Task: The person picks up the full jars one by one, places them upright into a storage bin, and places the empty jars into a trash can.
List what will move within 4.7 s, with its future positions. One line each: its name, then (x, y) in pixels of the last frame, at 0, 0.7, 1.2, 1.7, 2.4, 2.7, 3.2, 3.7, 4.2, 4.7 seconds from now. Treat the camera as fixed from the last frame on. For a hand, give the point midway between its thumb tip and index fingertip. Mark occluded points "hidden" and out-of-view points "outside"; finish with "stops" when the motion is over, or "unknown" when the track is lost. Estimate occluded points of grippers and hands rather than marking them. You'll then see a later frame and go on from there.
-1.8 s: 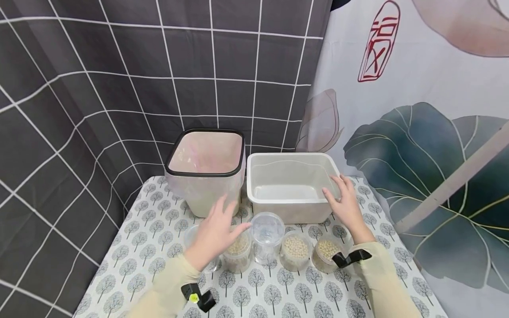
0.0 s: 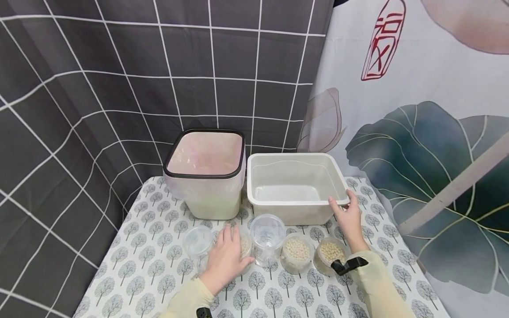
clear jar of beans: (241, 248) (241, 247) (240, 239) (240, 224) (257, 187) (262, 181) (272, 174) (275, 175) (274, 182) (272, 184)
left hand: (248, 243) (247, 242) (247, 231) (247, 215) (262, 180) (267, 172) (278, 165) (282, 166) (280, 177) (277, 180)

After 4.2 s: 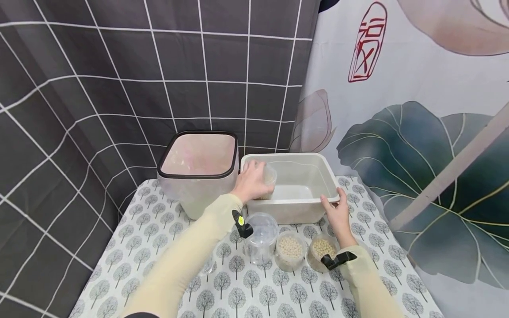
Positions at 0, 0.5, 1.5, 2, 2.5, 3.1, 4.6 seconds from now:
clear jar of beans: (266, 180) (264, 183) (259, 190) stops
left hand: (272, 176) (269, 180) (265, 181) (273, 184) (292, 200) (313, 231) (306, 247)

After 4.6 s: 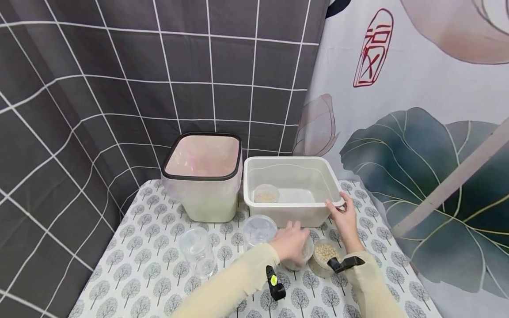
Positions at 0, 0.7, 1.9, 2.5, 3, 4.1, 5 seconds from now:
clear jar of beans: (298, 250) (305, 226) (301, 177) (298, 187) (296, 190) hidden (291, 197)
left hand: (310, 251) (318, 222) (308, 175) (306, 185) (304, 189) (304, 188) (317, 206)

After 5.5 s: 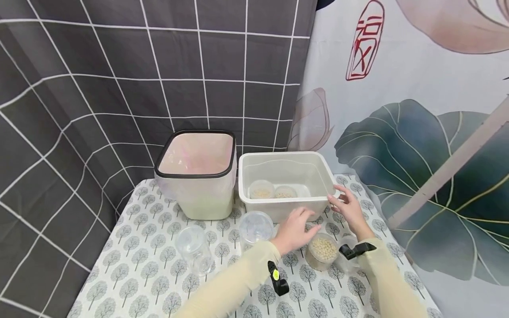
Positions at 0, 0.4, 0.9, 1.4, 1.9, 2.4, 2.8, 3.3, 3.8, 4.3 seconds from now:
clear jar of beans: (321, 251) (324, 249) (325, 251) (324, 251) (319, 245) (317, 236) (319, 224) (323, 200) (322, 180) (319, 176)
left hand: (323, 220) (333, 241) (333, 251) (332, 250) (326, 243) (325, 233) (327, 222) (330, 198) (329, 178) (325, 173)
right hand: (336, 191) (342, 190) (362, 195) (356, 195) (346, 191) (338, 187) stops

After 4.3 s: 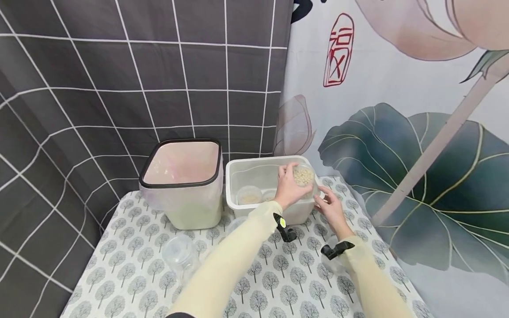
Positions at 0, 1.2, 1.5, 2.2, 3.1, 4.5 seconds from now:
clear jar of beans: (302, 178) (302, 189) (299, 191) (290, 195) stops
left hand: (308, 175) (312, 183) (310, 178) (296, 177) (264, 177) (167, 175)
right hand: (321, 191) (321, 191) (321, 191) (324, 190) (318, 196) (356, 242)

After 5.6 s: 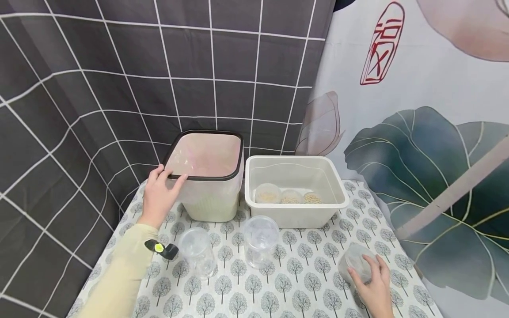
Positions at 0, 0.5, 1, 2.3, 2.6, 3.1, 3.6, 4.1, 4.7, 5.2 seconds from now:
empty clear lidded jar: (355, 263) (355, 262) (353, 249) (283, 182) (269, 169) (248, 157) (233, 153) (224, 157) hidden hidden
right hand: (362, 265) (361, 264) (359, 253) (284, 188) (270, 175) (250, 163) (234, 158) (223, 162) (225, 172) (240, 179)

